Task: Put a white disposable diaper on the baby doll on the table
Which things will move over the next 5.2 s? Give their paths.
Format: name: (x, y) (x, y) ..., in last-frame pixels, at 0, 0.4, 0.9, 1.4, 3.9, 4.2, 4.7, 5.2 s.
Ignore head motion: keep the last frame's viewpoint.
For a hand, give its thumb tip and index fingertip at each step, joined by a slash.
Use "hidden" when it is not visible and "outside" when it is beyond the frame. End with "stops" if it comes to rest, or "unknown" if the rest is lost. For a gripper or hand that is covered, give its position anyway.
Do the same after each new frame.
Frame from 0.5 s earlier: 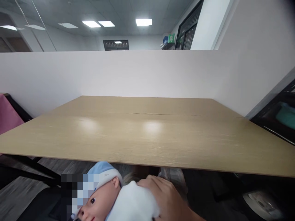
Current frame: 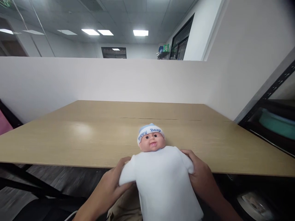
baby doll in white outfit: (164, 184) (159, 170) (153, 140) (150, 122) (149, 118) stops
left hand: (132, 178)/(133, 160) (137, 163)/(135, 149) (135, 132)/(129, 130) (136, 117)/(132, 113) unknown
right hand: (181, 166)/(177, 156) (183, 160)/(183, 158) (169, 133)/(169, 131) (164, 118)/(165, 116) unknown

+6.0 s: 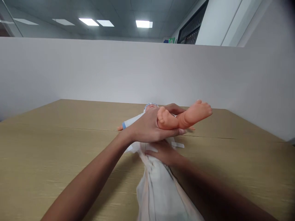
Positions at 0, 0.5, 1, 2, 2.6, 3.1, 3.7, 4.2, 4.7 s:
baby doll in white outfit: (159, 120) (159, 122) (160, 132) (157, 134) (155, 142) stops
white disposable diaper: (162, 190) (159, 165) (161, 165) (161, 165) (160, 159) (157, 133) (156, 142) (157, 148) (157, 149)
left hand: (187, 133)/(190, 120) (184, 139)/(187, 124) (166, 176)/(175, 154) (140, 177)/(153, 172) (147, 170)/(151, 168) unknown

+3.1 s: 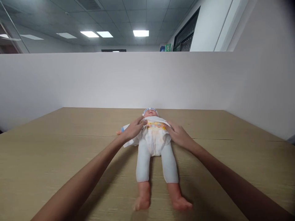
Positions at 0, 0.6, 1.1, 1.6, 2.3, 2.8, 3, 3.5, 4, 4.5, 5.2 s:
baby doll in white outfit: (153, 134) (153, 134) (153, 134) (153, 134) (153, 134) (153, 134) (153, 134) (153, 134) (152, 145) (154, 143) (154, 144)
white disposable diaper: (154, 138) (153, 146) (154, 152) (154, 153) (154, 149) (150, 153) (150, 153) (153, 153) (153, 152) stops
right hand: (164, 126)/(161, 127) (164, 132)/(164, 134) (177, 149)/(182, 151) (177, 138)/(183, 146) (168, 150)/(163, 137) (145, 137)/(148, 135) (144, 138)/(150, 138) (148, 133)/(152, 138) (158, 201)/(155, 201) (161, 173)/(163, 176) (158, 173)/(159, 172)

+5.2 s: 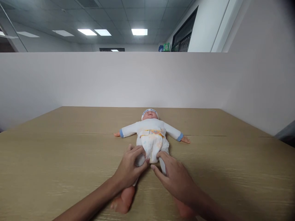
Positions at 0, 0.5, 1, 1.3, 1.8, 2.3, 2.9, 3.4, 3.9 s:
left hand: (149, 159)/(146, 161) (147, 156)/(141, 149) (150, 156)/(148, 154) (148, 155)/(146, 152) (150, 156)/(149, 153) (151, 156)/(150, 157) (147, 151)/(148, 153) (147, 151)/(148, 150) (144, 153)/(143, 152)
right hand: (156, 166)/(157, 165) (161, 161)/(160, 158) (158, 167)/(157, 162) (159, 165)/(158, 162) (161, 158)/(167, 154) (161, 160)/(164, 158) (160, 156)/(163, 160) (159, 154)/(159, 157) (165, 161)/(162, 154)

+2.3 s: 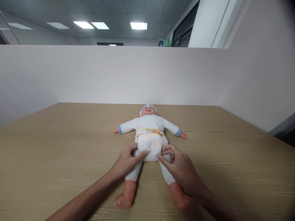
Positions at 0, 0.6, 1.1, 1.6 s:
left hand: (149, 151)/(147, 152) (144, 147)/(146, 148) (145, 147)/(146, 146) (141, 148)/(141, 147)
right hand: (158, 155)/(161, 153) (157, 151)/(160, 155) (156, 149)/(156, 152) (162, 156)/(160, 149)

